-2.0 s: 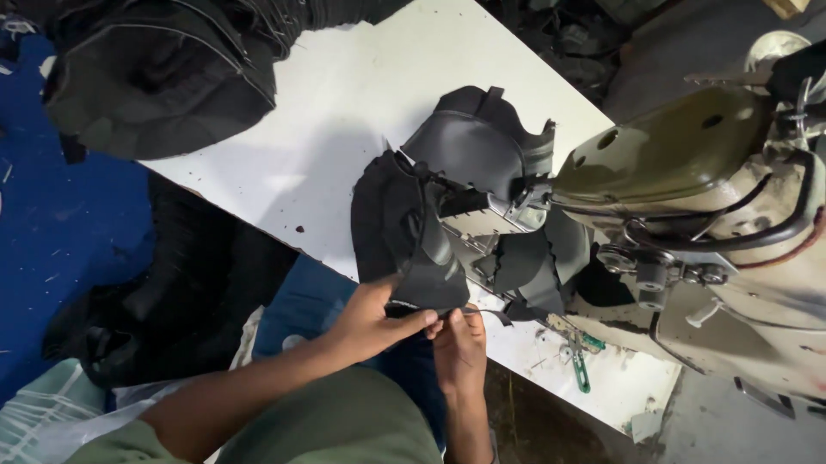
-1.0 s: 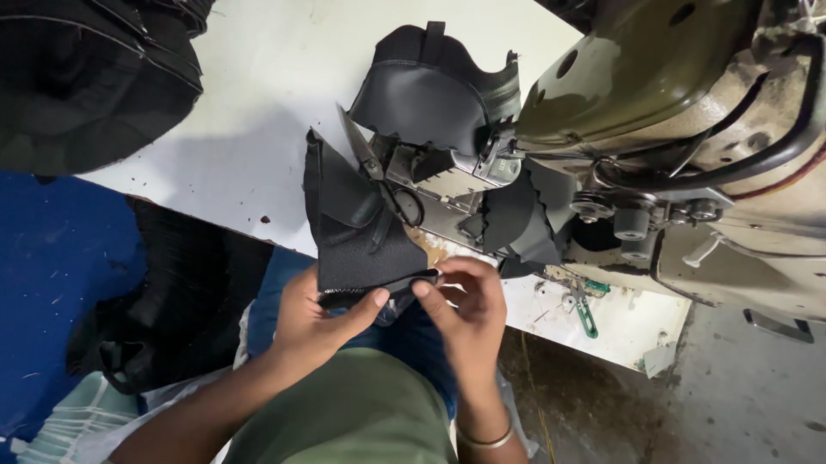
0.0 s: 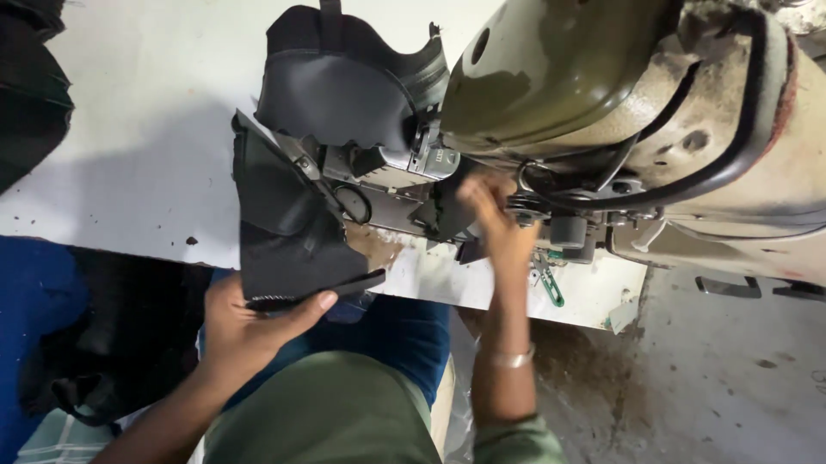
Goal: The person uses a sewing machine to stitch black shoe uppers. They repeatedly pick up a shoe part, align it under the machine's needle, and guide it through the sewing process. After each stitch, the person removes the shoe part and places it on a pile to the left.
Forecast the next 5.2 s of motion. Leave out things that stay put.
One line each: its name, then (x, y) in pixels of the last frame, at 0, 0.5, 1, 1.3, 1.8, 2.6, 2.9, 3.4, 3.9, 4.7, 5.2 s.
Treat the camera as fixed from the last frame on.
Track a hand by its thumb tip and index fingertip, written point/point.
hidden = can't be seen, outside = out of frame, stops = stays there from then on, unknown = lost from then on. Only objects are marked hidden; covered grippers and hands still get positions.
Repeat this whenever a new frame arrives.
black shoe upper: (290, 226) (257, 224) (262, 226) (271, 233) (268, 213) (258, 214) (244, 216) (238, 216) (271, 234) (269, 266) (366, 311)
gray notched heel piece: hidden hidden (420, 253) (379, 332) (289, 326) (314, 316) (312, 301) (307, 274) (298, 303) (257, 322) (315, 342)
left hand: (326, 302)/(321, 280) (296, 292)/(288, 266) (301, 292)/(290, 267) (310, 300)/(298, 281) (299, 323)/(288, 298) (292, 310)/(294, 303) (291, 322)/(304, 301) (299, 315)/(302, 292) (297, 323)/(292, 296) (277, 353)/(258, 294) (314, 384)/(347, 297)
right hand: (460, 198)/(465, 187) (493, 158)/(502, 135) (443, 270)/(446, 261) (412, 323)/(412, 304) (335, 323)/(381, 324) (338, 306)/(378, 312) (349, 297)/(388, 309) (344, 296)/(381, 286) (321, 325)/(333, 258) (328, 291)/(347, 270) (403, 321)/(397, 313)

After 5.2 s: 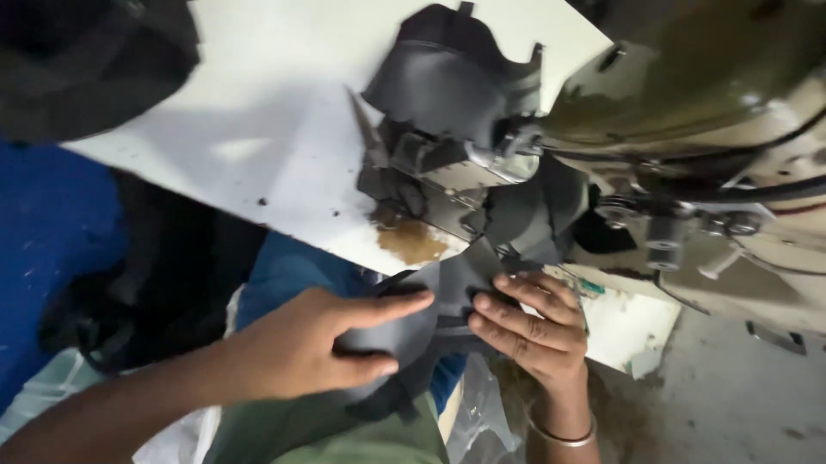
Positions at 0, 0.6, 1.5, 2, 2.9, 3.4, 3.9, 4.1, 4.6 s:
black shoe upper: (445, 309) (478, 228) (467, 212) (474, 190) (480, 167) (487, 165) (493, 148) (490, 140) (472, 115)
gray notched heel piece: (394, 329) (433, 228) (424, 193) (437, 187) (454, 167) (460, 152) (467, 135) (464, 125) (465, 106)
left hand: (387, 368)/(429, 292) (458, 241)/(505, 184) (464, 200)/(489, 180) (494, 188)/(484, 169) (496, 179)/(496, 117) (494, 165)/(515, 114) (506, 147)/(519, 85) (506, 140)/(515, 81) (506, 108)/(503, 52)
right hand: (475, 327)/(475, 318) (535, 240)/(529, 226) (524, 227)/(523, 201) (528, 154)/(526, 124) (520, 171)/(536, 150) (487, 227)/(499, 241) (518, 199)/(533, 189) (524, 170)/(559, 141) (533, 187)/(569, 166)

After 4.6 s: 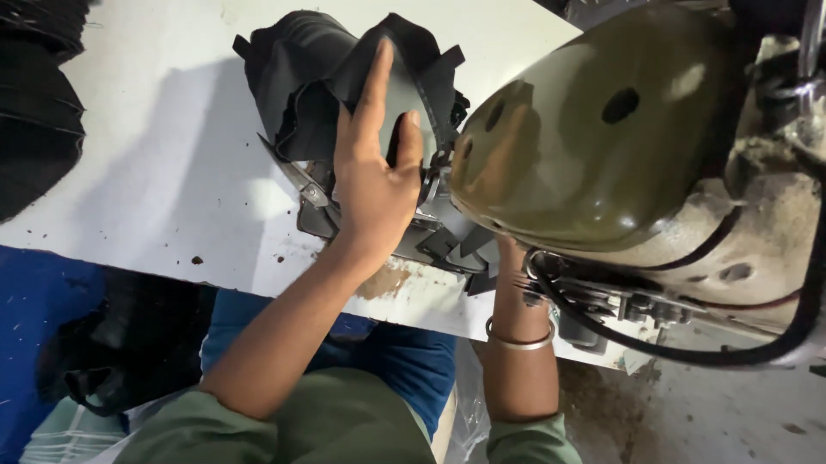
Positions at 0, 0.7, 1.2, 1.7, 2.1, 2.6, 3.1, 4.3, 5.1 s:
black shoe upper: (407, 110) (390, 78) stops
black shoe upper: (294, 75) (243, 66) (116, 89) hidden hidden hidden hidden hidden hidden
black shoe upper: hidden hidden hidden hidden outside (128, 224) (299, 267) (290, 281) (297, 250)
gray notched heel piece: (394, 103) (377, 96) stops
black-handled scissors: (307, 188) (285, 199) (278, 197) (302, 214) (299, 198) (330, 177) stops
left hand: (412, 117)/(384, 59) (242, 38)/outside (200, 170)/(169, 154) (171, 90)/(128, 38) outside (215, 247)/(208, 234) (318, 340)/(326, 317) (323, 362)/(315, 320) (331, 346)/(321, 317)
right hand: (498, 169)/(532, 143) (336, 239)/(344, 212) (310, 262)/(316, 252) (319, 255)/(322, 249) (310, 259)/(328, 241) (322, 305)/(334, 278) (383, 319)/(390, 310) (378, 331)/(383, 318) (422, 296)/(415, 291)

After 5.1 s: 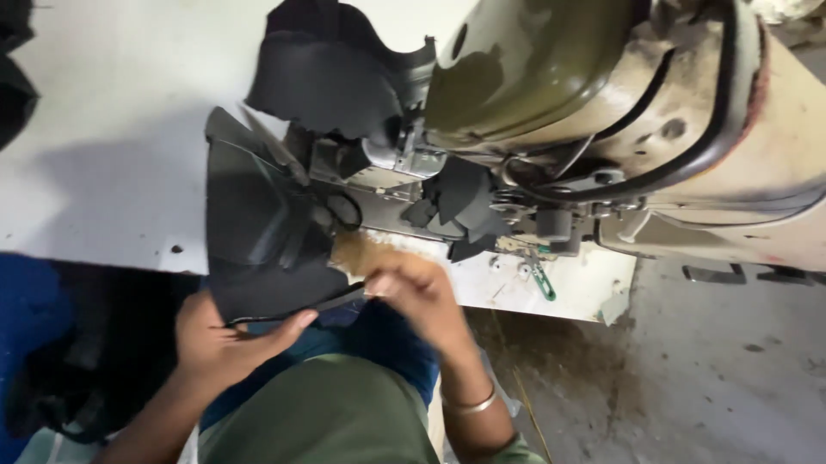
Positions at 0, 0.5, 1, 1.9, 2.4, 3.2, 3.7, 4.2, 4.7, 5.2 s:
black shoe upper: (265, 226) (269, 202) (228, 208) (259, 215) (268, 217) (236, 216) (260, 242) (264, 242) (291, 272) (401, 277)
gray notched heel piece: hidden hidden (563, 200) (279, 329) (301, 331) (300, 282) (287, 307) (278, 297) (266, 327) (359, 301)
left hand: (303, 321)/(292, 291) (299, 301)/(293, 262) (274, 287)/(256, 251) (297, 321)/(275, 287) (293, 321)/(287, 285) (305, 314)/(303, 290) (293, 328)/(292, 296) (295, 329)/(289, 304) (279, 364)/(263, 292) (358, 344)/(385, 256)
right hand: (391, 265)/(385, 263) (509, 155)/(517, 146) (548, 215)/(543, 212) (334, 323)/(371, 315) (330, 316)/(379, 309) (339, 301)/(382, 289) (311, 327)/(321, 244) (310, 335)/(335, 254) (362, 272)/(364, 252) (448, 294)/(432, 282)

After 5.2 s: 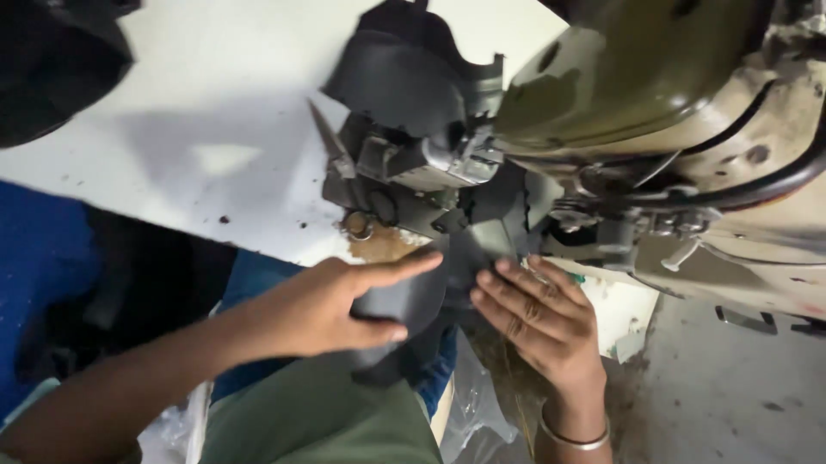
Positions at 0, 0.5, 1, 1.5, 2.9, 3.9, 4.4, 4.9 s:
black shoe upper: (445, 284) (448, 223) (439, 204) (432, 199) (460, 148) (461, 133) (455, 103) (440, 80)
gray notched heel piece: (403, 299) (416, 218) (410, 192) (413, 181) (439, 150) (447, 112) (449, 94) (426, 91)
black-handled scissors: (346, 168) (346, 168) (346, 168) (346, 168) (346, 168) (346, 168) (346, 168) (367, 180)
left hand: (395, 340)/(433, 260) (428, 238)/(478, 178) (419, 214)/(469, 178) (438, 192)/(465, 171) (454, 164)/(473, 109) (469, 132)/(468, 74) (477, 99)/(472, 32) (331, 40)/outside
right hand: (488, 307)/(476, 293) (521, 249)/(500, 219) (504, 232)/(496, 197) (513, 212)/(513, 191) (482, 223)/(537, 187) (494, 155)/(542, 120) (508, 145)/(554, 120) (391, 223)/(405, 199)

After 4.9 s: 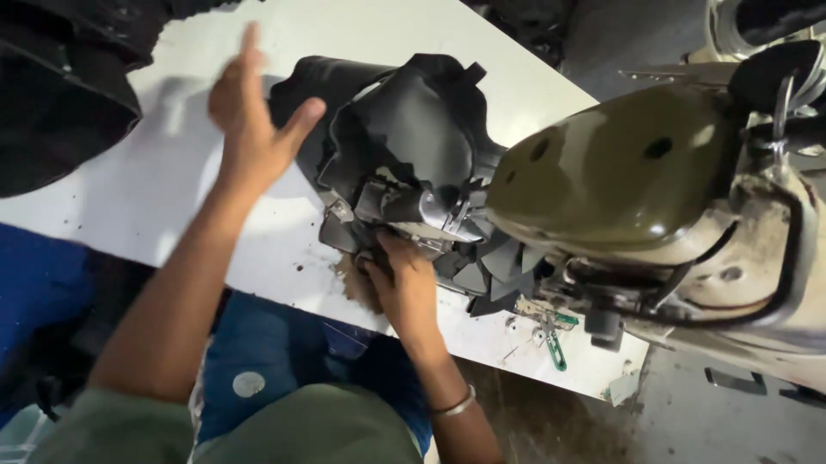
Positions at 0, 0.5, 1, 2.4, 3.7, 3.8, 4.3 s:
black shoe upper: (316, 106) (250, 101) (238, 110) hidden hidden hidden hidden
black shoe upper: hidden hidden hidden (321, 278) (328, 294) (329, 294) (324, 289)
black-handled scissors: (346, 219) (333, 253) (323, 280) (352, 225) stops
left hand: (306, 92)/(240, 22) (259, 179)/(236, 147) (127, 225)/(6, 177) (349, 352)/(350, 325) (352, 365)/(356, 329) stops
right hand: (372, 260)/(385, 237) (345, 311)/(344, 305) (326, 280)/(328, 288) (396, 329)/(403, 318) (400, 337)/(400, 329) stops

